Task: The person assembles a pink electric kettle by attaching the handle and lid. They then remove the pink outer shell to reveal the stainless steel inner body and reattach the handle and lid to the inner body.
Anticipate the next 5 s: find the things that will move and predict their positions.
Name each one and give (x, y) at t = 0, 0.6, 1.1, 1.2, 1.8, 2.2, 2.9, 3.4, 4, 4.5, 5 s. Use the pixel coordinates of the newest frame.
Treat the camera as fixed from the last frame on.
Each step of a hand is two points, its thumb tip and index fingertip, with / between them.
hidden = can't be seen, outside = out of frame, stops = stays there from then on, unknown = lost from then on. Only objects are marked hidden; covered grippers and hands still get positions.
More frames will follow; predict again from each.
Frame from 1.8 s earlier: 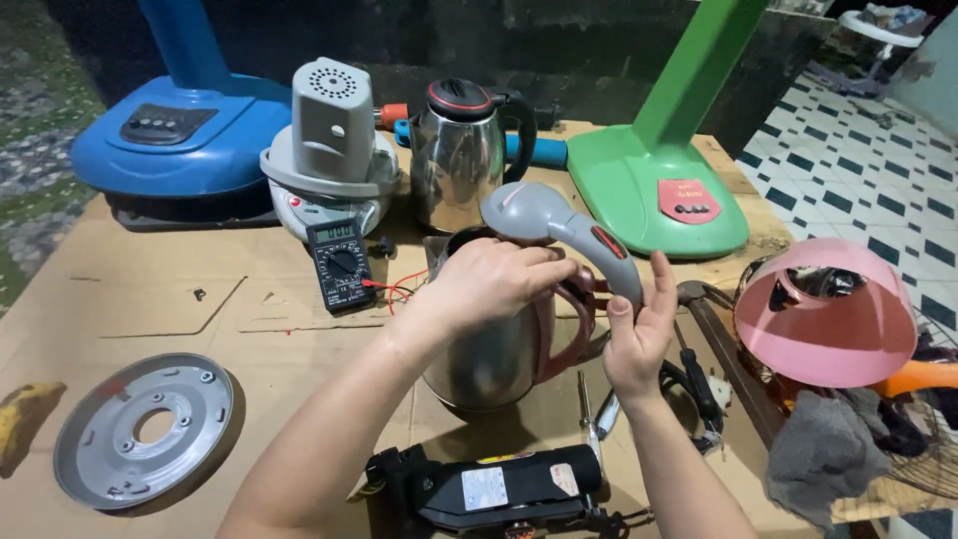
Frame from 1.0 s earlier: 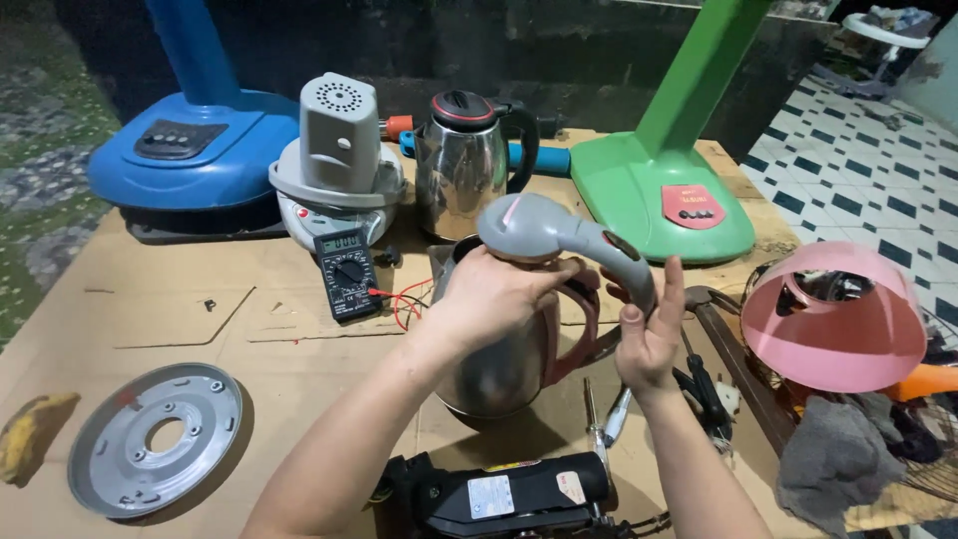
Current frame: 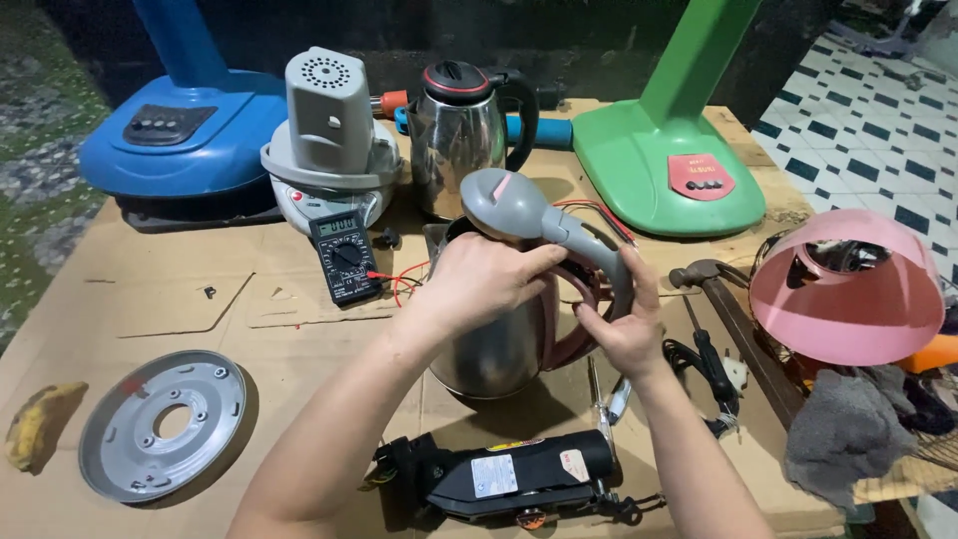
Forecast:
steel kettle body with pink handle: (491, 332) (484, 333) (481, 331) (480, 331) (474, 324) (482, 327) (484, 325) (484, 328) (477, 325) (475, 325) (476, 339)
gray kettle lid and handle assembly: (554, 225) (554, 225) (545, 230) (550, 229) (535, 238) (543, 247) (550, 256) (552, 263) (530, 256) (528, 256) (551, 280)
left hand: (545, 280)/(555, 255) (543, 285)/(549, 260) (534, 295)/(545, 253) (516, 302)/(529, 257) (528, 282)/(539, 194) (528, 274)/(533, 216) (532, 272)/(550, 236) (544, 278)/(561, 243) (487, 299)/(538, 231) (486, 292)/(522, 226) (491, 276)/(521, 237)
right hand: (580, 302)/(634, 246) (581, 282)/(594, 244) (574, 279)/(582, 244) (577, 280)/(585, 245) (579, 286)/(594, 251) (585, 283)/(603, 251) (581, 291)/(598, 257) (572, 292)/(588, 264) (561, 296)/(578, 263) (557, 300)/(574, 268) (561, 307)/(576, 276)

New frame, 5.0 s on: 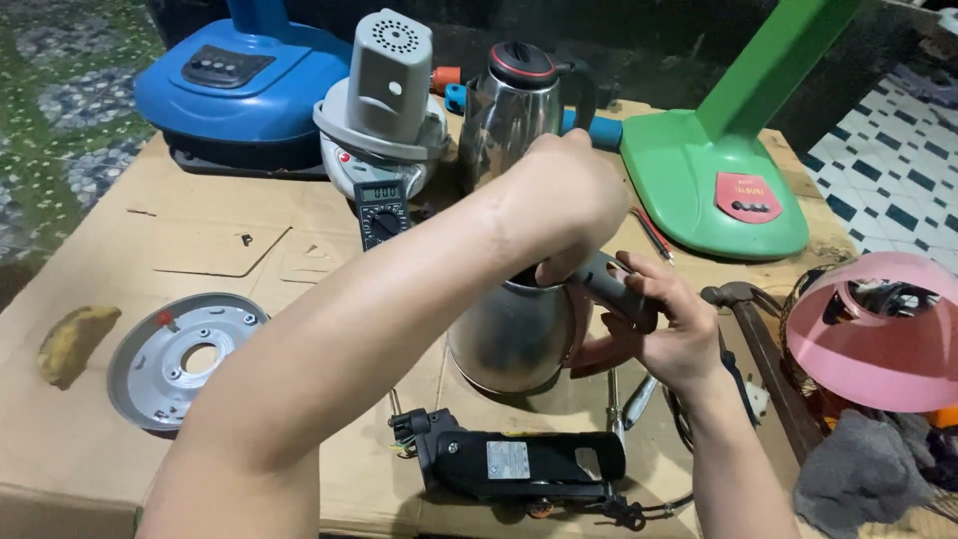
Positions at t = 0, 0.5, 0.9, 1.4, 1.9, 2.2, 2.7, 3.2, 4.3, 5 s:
steel kettle body with pink handle: (515, 326) (528, 317) (530, 337) (520, 322) (516, 335) (507, 323) (502, 331) (500, 332) (506, 311) (477, 332)
gray kettle lid and handle assembly: (602, 279) (606, 263) (619, 286) (593, 268) (596, 289) (568, 268) (553, 278) (564, 279) (548, 287) (474, 265)
left hand: (541, 265)/(577, 232) (563, 253)/(598, 240) (626, 230)/(608, 222) (558, 299)/(599, 243) (581, 326)/(589, 267) (549, 301)/(578, 246) (531, 293)/(561, 239) (527, 280)/(569, 238) (517, 374)/(507, 310) (443, 297)/(463, 232)
right hand: (606, 308)/(628, 279) (616, 304)/(643, 279) (625, 306)/(645, 281) (612, 312)/(646, 276) (597, 319)/(624, 291) (569, 299)/(593, 273) (551, 343)/(600, 298) (560, 329)/(604, 285) (525, 357)/(592, 313) (509, 332)/(504, 263)

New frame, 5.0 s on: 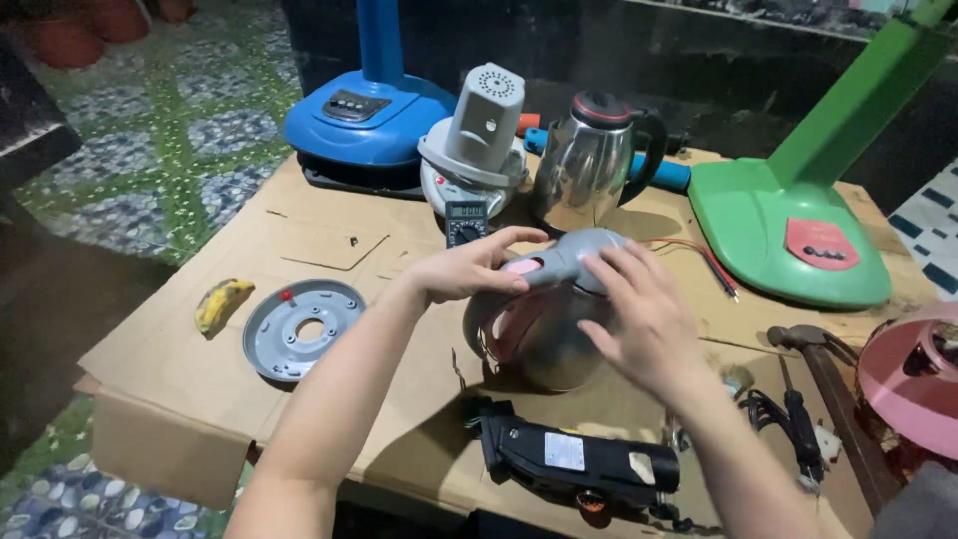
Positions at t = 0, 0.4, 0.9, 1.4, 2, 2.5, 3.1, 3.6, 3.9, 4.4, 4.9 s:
steel kettle body with pink handle: (554, 322) (566, 303) (568, 310) (559, 320) (638, 323) (633, 324) (636, 331) (645, 324) (664, 324) (654, 309) (659, 309)
gray kettle lid and handle assembly: (557, 264) (560, 235) (571, 249) (540, 252) (640, 250) (634, 261) (637, 261) (635, 249) (658, 268) (710, 294) (729, 288)
left hand: (530, 286)/(549, 237) (544, 243)/(539, 212) (551, 268)/(552, 227) (521, 270)/(512, 233) (616, 268)/(618, 225) (614, 255)/(621, 239) (619, 248)/(621, 243) (613, 235)/(612, 231) (638, 326)/(624, 278) (746, 392)/(717, 343) (776, 395)/(746, 334)
right hand: (581, 328)/(584, 263) (576, 274)/(567, 212) (577, 291)/(571, 226) (552, 293)/(547, 228) (644, 296)/(648, 230) (638, 309)/(643, 240) (634, 303)/(644, 240) (637, 285)/(643, 229) (679, 292)/(685, 247) (695, 321)/(711, 285) (732, 309)/(742, 288)

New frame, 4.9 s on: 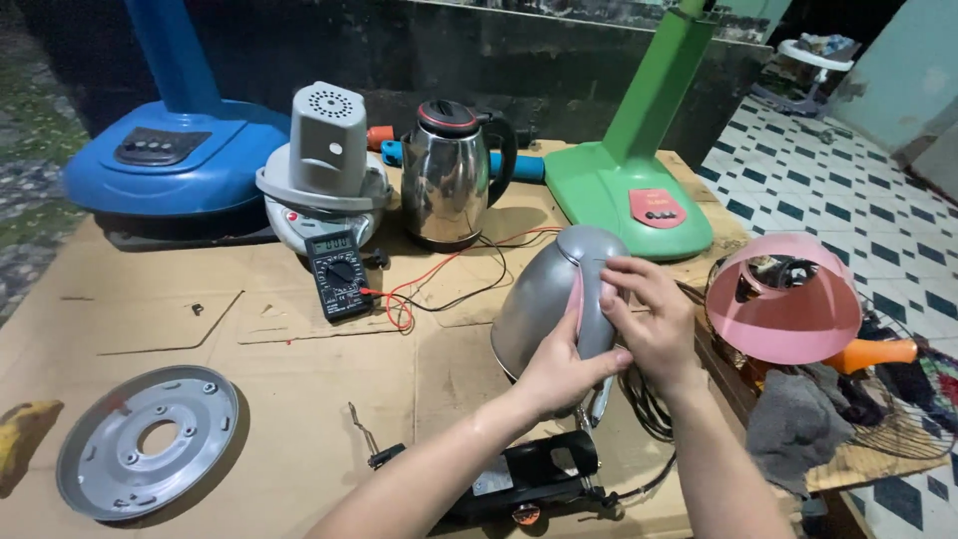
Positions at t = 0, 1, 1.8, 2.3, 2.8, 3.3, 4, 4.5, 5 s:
gray kettle lid and handle assembly: (593, 277) (508, 224) (520, 232) (525, 238) (510, 244) (518, 248) (509, 235) (526, 244) (526, 239)
left hand: (651, 372)/(616, 316) (494, 233)/(484, 204) (501, 218)/(499, 213) (492, 250)/(492, 220) (471, 281)/(463, 245) (503, 270)/(488, 236) (499, 264)/(484, 231) (510, 284)/(489, 270) (489, 296)/(484, 279)
right hand: (600, 293)/(603, 272) (524, 268)/(525, 208) (533, 271)/(533, 212) (541, 277)/(539, 216) (530, 282)/(533, 220) (534, 287)/(526, 225) (510, 273)/(499, 215) (534, 282)/(524, 224) (534, 275)/(527, 218)

